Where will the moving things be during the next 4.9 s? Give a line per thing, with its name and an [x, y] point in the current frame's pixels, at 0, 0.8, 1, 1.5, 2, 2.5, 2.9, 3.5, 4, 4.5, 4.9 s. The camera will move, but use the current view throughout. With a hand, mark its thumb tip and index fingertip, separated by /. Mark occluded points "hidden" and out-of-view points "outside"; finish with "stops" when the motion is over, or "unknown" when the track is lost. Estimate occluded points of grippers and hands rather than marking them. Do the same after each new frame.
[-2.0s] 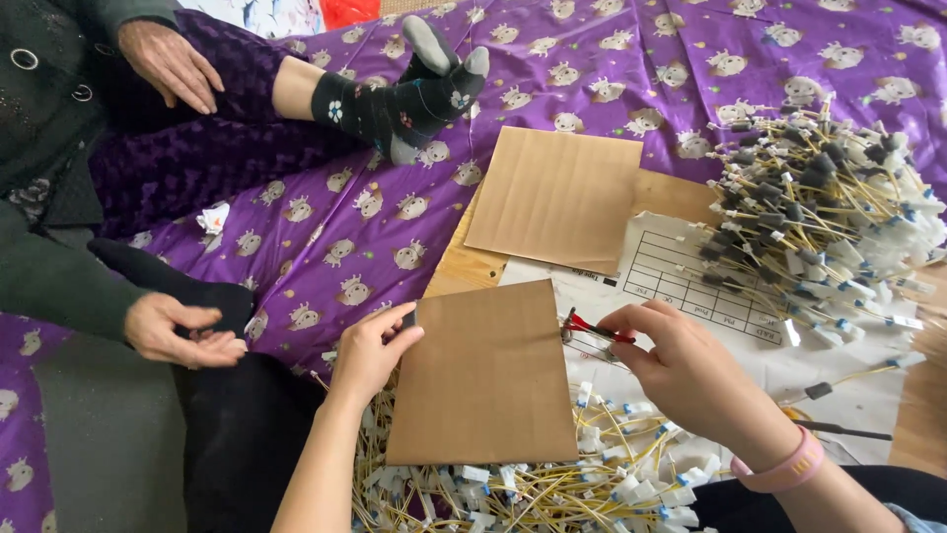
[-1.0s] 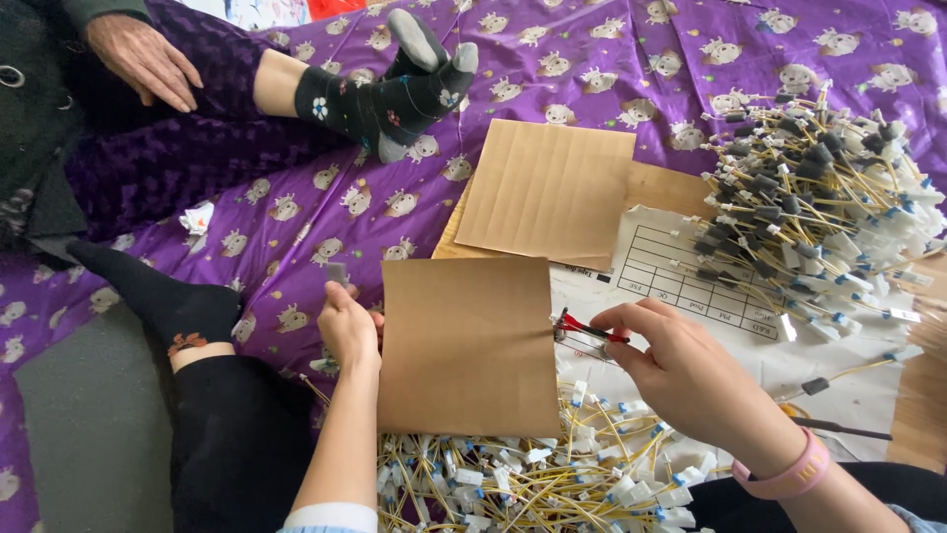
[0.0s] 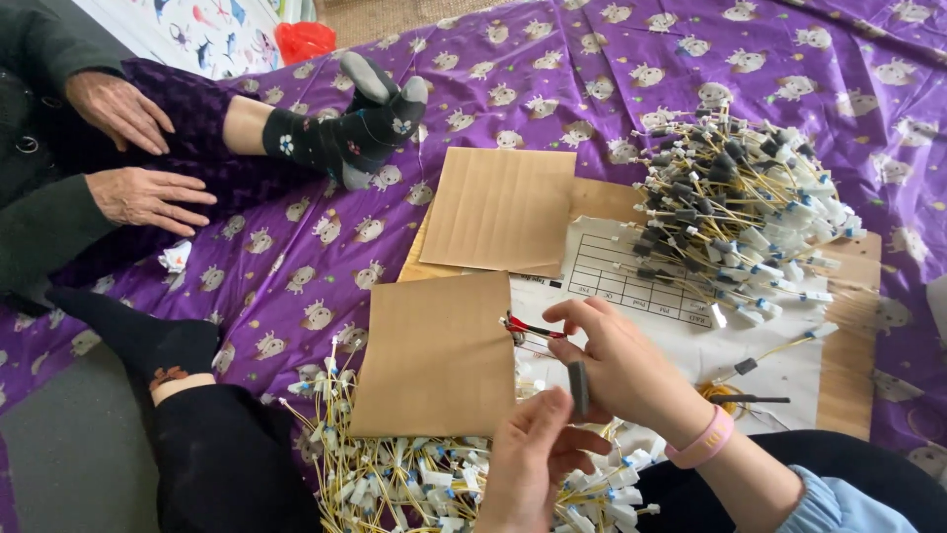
small gray foam strip: [579, 388] [538, 350] [537, 351] [540, 352] [544, 345] [534, 361] [520, 360] [515, 374] [535, 396] [524, 402] [516, 407]
yellow wire with white connectors: [534, 336] [540, 337] [541, 338] [542, 338] [545, 332] [531, 361] [520, 360] [517, 380] [538, 396] [526, 402] [516, 407]
left hand: [560, 392]/[589, 404] [530, 359]/[537, 363] [529, 356]/[538, 363] [534, 338]/[537, 363] [529, 379]/[555, 419] [474, 325]/[528, 341] [524, 373]/[515, 326] [481, 358]/[506, 337] [535, 407]/[539, 367] [533, 413]/[537, 399] [540, 424]/[521, 375]
right hand: [553, 347]/[550, 327] [557, 350]/[555, 349] [557, 349]/[555, 349] [556, 352]/[555, 350] [572, 346]/[566, 346] [561, 368]/[551, 363] [548, 366]/[547, 372] [541, 385]/[538, 384] [550, 394]/[553, 403] [547, 403]/[545, 410] [555, 405]/[544, 407]

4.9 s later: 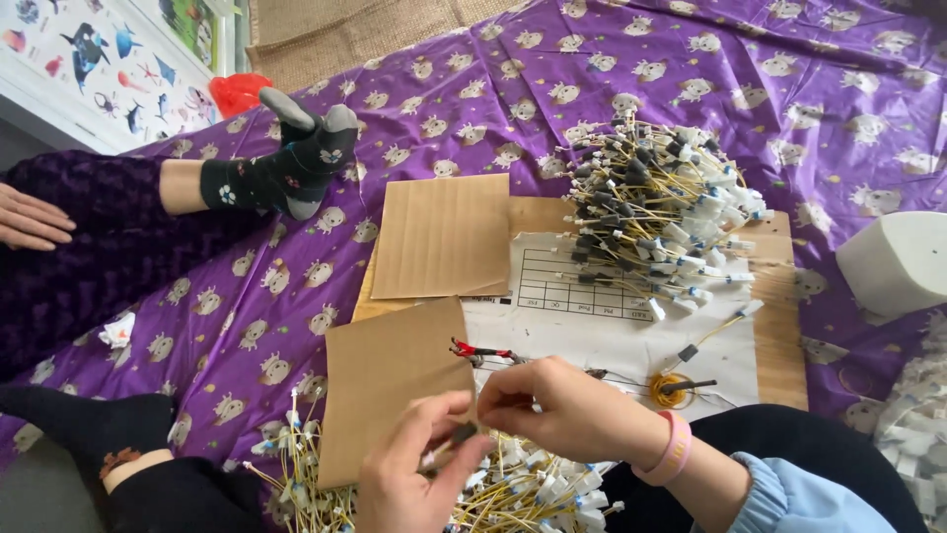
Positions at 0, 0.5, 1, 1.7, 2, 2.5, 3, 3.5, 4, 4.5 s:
gray foam sheet with brown backing: [395, 388] [395, 388] [401, 383] [293, 355] [378, 394] [387, 382] [381, 386] [380, 389] [362, 419] [360, 432]
yellow wire with white connectors: [463, 434] [476, 420] hidden hidden hidden hidden hidden hidden hidden hidden
yellow wire with white connectors: hidden hidden hidden hidden hidden [457, 342] [470, 348] stops
left hand: [489, 447]/[465, 401] [467, 415]/[465, 446] [485, 469]/[450, 392] [214, 459]/[220, 435] [330, 467]/[308, 450] [326, 478]/[288, 479] [433, 444]/[423, 414] [459, 435]/[456, 438] [441, 413]/[442, 418] [415, 401]/[428, 413]
right hand: [501, 426]/[490, 429] [503, 422]/[497, 423] [579, 274]/[581, 236] [488, 474]/[472, 459] [484, 476]/[486, 490] [474, 350]/[476, 353] [494, 359]/[487, 357] [499, 363]/[480, 340] stops

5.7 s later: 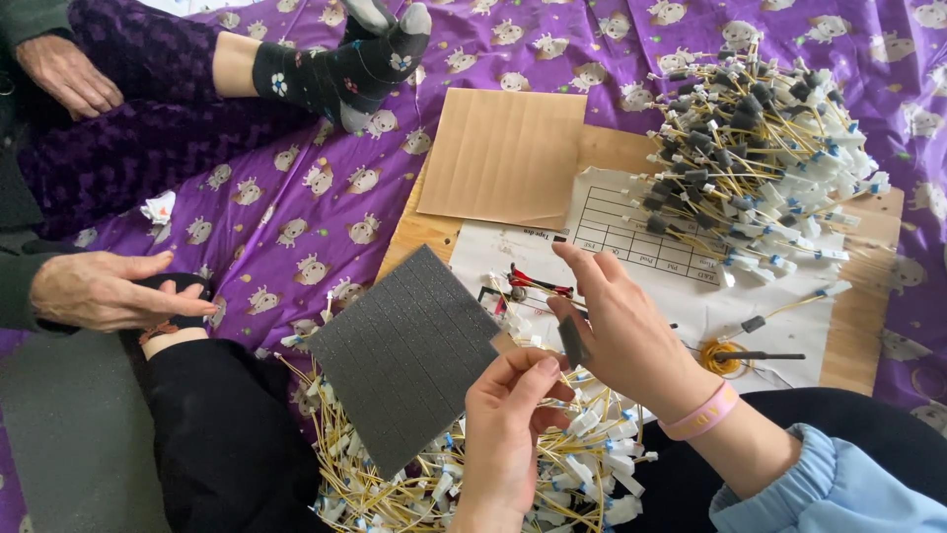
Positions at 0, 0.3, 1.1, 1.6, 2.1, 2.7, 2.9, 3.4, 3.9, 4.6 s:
small gray foam strip: [571, 341] [569, 343] [539, 302] [537, 303] [536, 306] [541, 307] [542, 300] [524, 310] [513, 339] [507, 346]
yellow wire with white connectors: [539, 290] [536, 291] [546, 295] [546, 295] [547, 295] [547, 295] [555, 290] [522, 329] [516, 335] [507, 351]
left hand: [551, 369]/[558, 361] [560, 364]/[562, 357] [538, 312]/[528, 311] [534, 309]/[525, 308] [532, 305]/[524, 307] [535, 279]/[531, 306] [506, 320]/[528, 353] [459, 287]/[517, 308] [516, 349]/[511, 312] [459, 316]/[491, 299]
right hand: [557, 305]/[559, 245] [548, 309]/[558, 236] [567, 308]/[552, 301] [569, 307]/[553, 301] [568, 306]/[553, 299] [565, 308]/[553, 281] [568, 303]/[565, 304] [553, 353]/[545, 346] [542, 348]/[537, 346] [542, 364]/[530, 360]

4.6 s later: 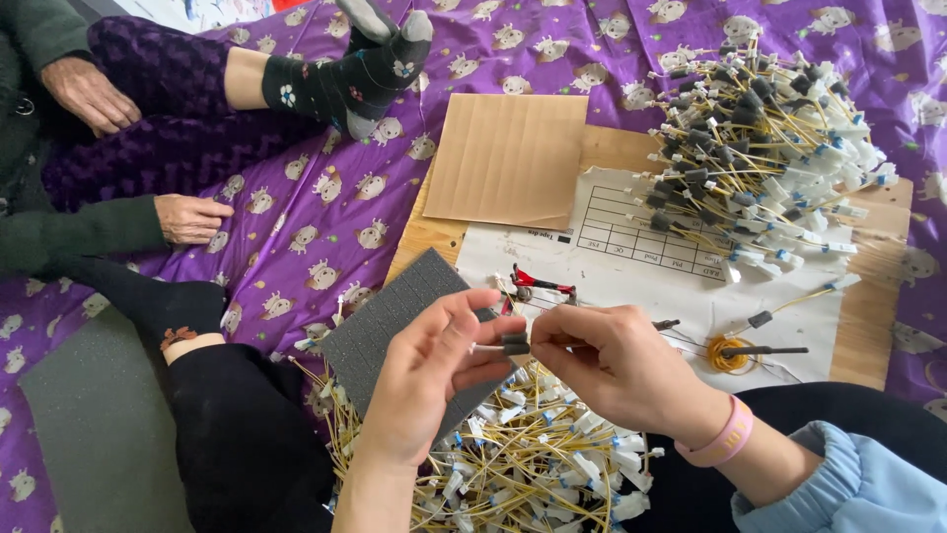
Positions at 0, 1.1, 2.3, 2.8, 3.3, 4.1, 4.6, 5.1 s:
small gray foam strip: [515, 343] hidden hidden [671, 265] stops
yellow wire with white connectors: [515, 348] [533, 365] hidden [676, 264] stops
small gray foam strip: hidden hidden hidden hidden hidden [454, 323] [556, 314] [573, 341]
yellow wire with white connectors: hidden hidden [563, 310] [524, 297] [532, 295] [535, 293] [517, 288] [536, 293]
left hand: [467, 313]/[499, 297] [526, 379]/[525, 353] [642, 174]/[625, 137] [409, 337]/[413, 320] [500, 339]/[477, 308] [438, 332]/[437, 292] [531, 325]/[543, 262] [558, 351]/[568, 326]
right hand: [549, 360]/[538, 356] [538, 369]/[539, 377] [552, 337]/[542, 335] [544, 298]/[533, 298] [556, 306]/[547, 293] [558, 308]/[544, 287] [578, 313]/[554, 249] [566, 334]/[551, 242]

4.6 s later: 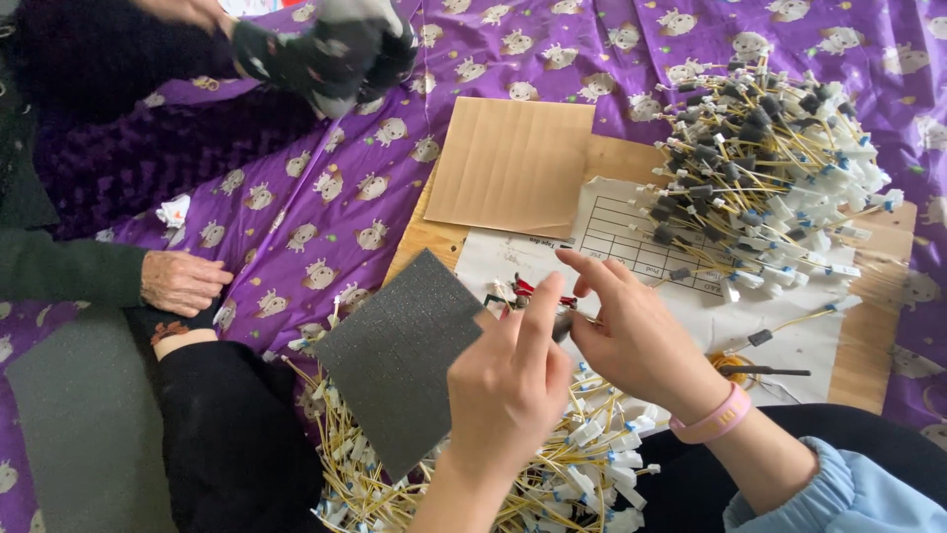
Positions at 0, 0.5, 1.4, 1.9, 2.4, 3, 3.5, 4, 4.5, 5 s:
small gray foam strip: [562, 326] [578, 354] [544, 315] [541, 315] [533, 320] [520, 347] [505, 347] [521, 362] [536, 372] hidden
yellow wire with white connectors: [521, 296] [540, 301] [548, 302] [548, 302] [538, 304] [525, 340] [502, 356] [515, 363] [540, 371] [678, 208]
left hand: [536, 336]/[552, 273] [562, 363]/[574, 338] [544, 310]/[548, 317] [544, 299]/[544, 313] [510, 341]/[551, 361] [518, 353]/[525, 317] [458, 311]/[493, 295] [518, 378]/[525, 315] [530, 380]/[547, 332] [541, 399]/[551, 379]
right hand: [582, 323]/[560, 258] [569, 344]/[557, 251] [575, 314]/[560, 306] [574, 315]/[559, 308] [565, 321]/[562, 320] [552, 351]/[544, 345] [541, 363]/[528, 361] [545, 365]/[544, 367] [559, 367]/[545, 374] [691, 212]/[687, 197]

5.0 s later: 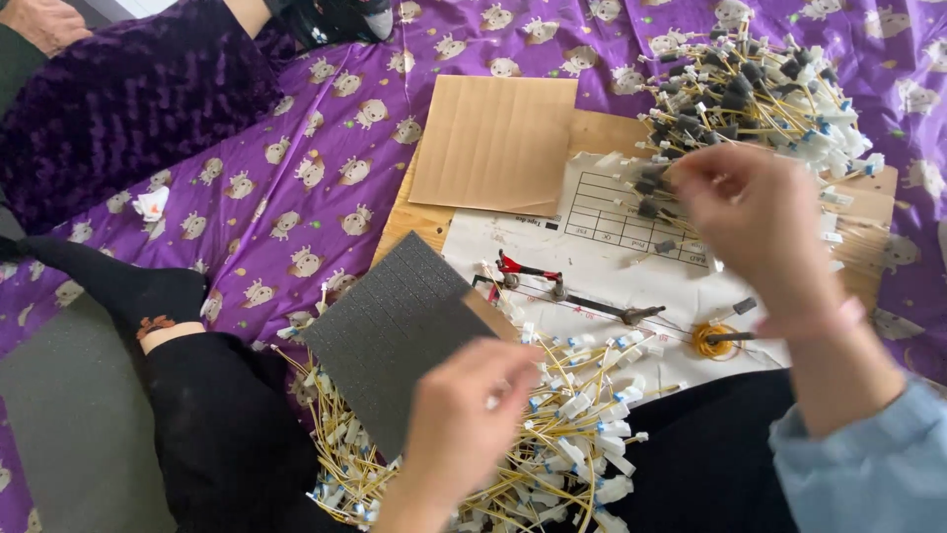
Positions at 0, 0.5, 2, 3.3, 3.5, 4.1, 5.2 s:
yellow wire with white connectors: hidden hidden [518, 339] [535, 282] stops
left hand: [533, 376]/[542, 356] [604, 383]/[593, 409] [507, 350]/[495, 312] [486, 303]/[450, 262] [446, 281]/[442, 261] [443, 284]/[446, 277] [506, 321]/[503, 271]
right hand: [678, 184]/[673, 169] [635, 214]/[623, 191] [550, 364]/[511, 351] [553, 286]/[546, 265] stops

